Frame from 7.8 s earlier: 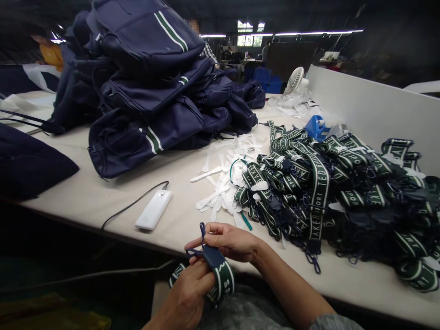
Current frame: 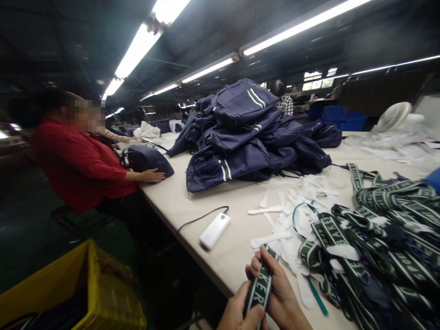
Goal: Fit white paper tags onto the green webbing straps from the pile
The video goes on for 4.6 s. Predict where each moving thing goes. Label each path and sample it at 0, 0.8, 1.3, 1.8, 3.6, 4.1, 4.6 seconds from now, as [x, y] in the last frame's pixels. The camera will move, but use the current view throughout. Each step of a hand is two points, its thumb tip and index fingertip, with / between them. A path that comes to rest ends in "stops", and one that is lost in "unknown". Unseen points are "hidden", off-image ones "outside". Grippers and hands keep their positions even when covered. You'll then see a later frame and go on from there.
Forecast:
green lettered webbing strap: [259, 287] [252, 276] [235, 271] [233, 276] [230, 255] [247, 254] [253, 266]
white paper tag: hidden hidden hidden [266, 216] [242, 242] [261, 233] [257, 276]
left hand: [262, 299]/[263, 294] [259, 277]/[258, 281] [243, 275]/[242, 285] [232, 278]/[237, 291] [232, 252]/[235, 251] [241, 272]/[246, 263] [245, 279]/[250, 272]
right hand: [260, 245]/[258, 259] [253, 229]/[250, 236] [258, 220]/[250, 223] [265, 216]/[268, 216] [276, 231]/[279, 224] [260, 251]/[256, 251] [257, 282]/[247, 277]

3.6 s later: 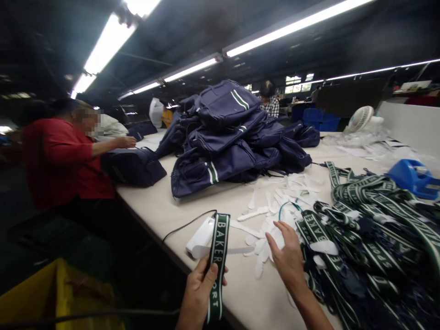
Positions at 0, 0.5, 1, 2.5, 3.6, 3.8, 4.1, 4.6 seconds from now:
green lettered webbing strap: [218, 266] [235, 263] [241, 276] [242, 282] [233, 289] [238, 283] [238, 279] [238, 272]
white paper tag: [230, 250] [249, 239] [246, 286] [235, 286] [230, 275] hidden hidden hidden
left hand: [219, 262]/[224, 260] [228, 284]/[235, 272] [233, 292]/[239, 281] [235, 280]/[239, 282] [227, 269]/[229, 278] [226, 272]/[230, 283] [225, 272]/[229, 283] [224, 272]/[226, 284]
right hand: [264, 235]/[267, 227] [249, 258]/[245, 257] [245, 294]/[235, 289] [243, 285]/[235, 286] [232, 273]/[234, 279] [234, 272]/[234, 280] [234, 271]/[234, 279] [234, 271]/[230, 270]

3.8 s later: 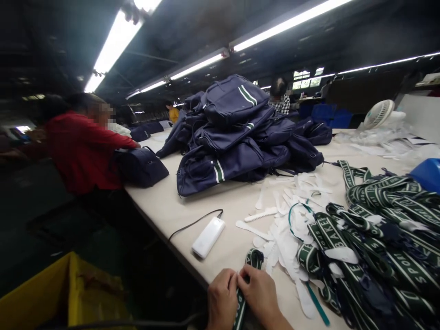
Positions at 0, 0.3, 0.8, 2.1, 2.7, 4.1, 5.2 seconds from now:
green lettered webbing strap: [245, 286] [245, 281] [245, 274] [248, 282] [253, 292] [255, 293] [260, 309]
white paper tag: hidden hidden hidden [239, 280] [241, 288] [245, 291] [254, 299]
left hand: [233, 274]/[237, 286] [232, 274]/[235, 286] [230, 273]/[233, 287] [237, 283]/[242, 285] [243, 289]/[242, 292] [242, 281]/[246, 291] [255, 289]/[252, 304]
right hand: [241, 274]/[241, 283] [241, 273]/[241, 282] [240, 273]/[236, 272] [242, 276]/[240, 283] [244, 288]/[241, 293] [248, 281]/[245, 287] [256, 284]/[260, 307]

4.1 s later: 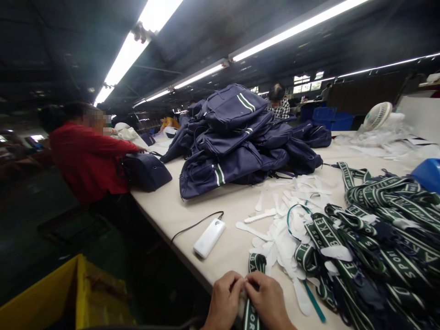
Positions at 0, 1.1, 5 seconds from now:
green lettered webbing strap: [254, 291] [257, 305] outside
green lettered webbing strap: [419, 246] [419, 246] [251, 275]
white paper tag: [244, 289] [252, 295] outside
left hand: [240, 278]/[244, 289] [252, 285]/[250, 300] [260, 275]/[256, 285]
right hand: [247, 279]/[244, 286] [254, 281]/[258, 304] outside

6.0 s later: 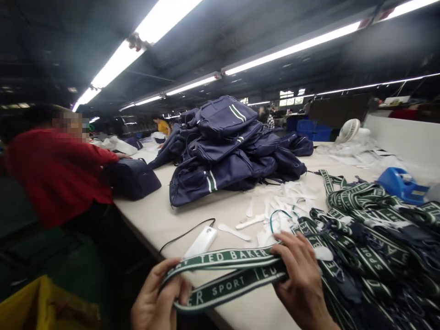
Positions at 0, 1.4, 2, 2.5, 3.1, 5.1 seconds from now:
green lettered webbing strap: [230, 273] [192, 272] [219, 275] [212, 278] [251, 291] [244, 307]
left hand: [180, 266]/[177, 258] [170, 215]/[178, 204] [189, 228]/[186, 223] [169, 244]/[170, 237] [216, 275]/[218, 253] [243, 307]/[252, 306]
right hand: [281, 266]/[270, 255] outside [251, 300]/[238, 311] outside/[238, 288] [269, 288]/[263, 294] [247, 296]/[240, 280]

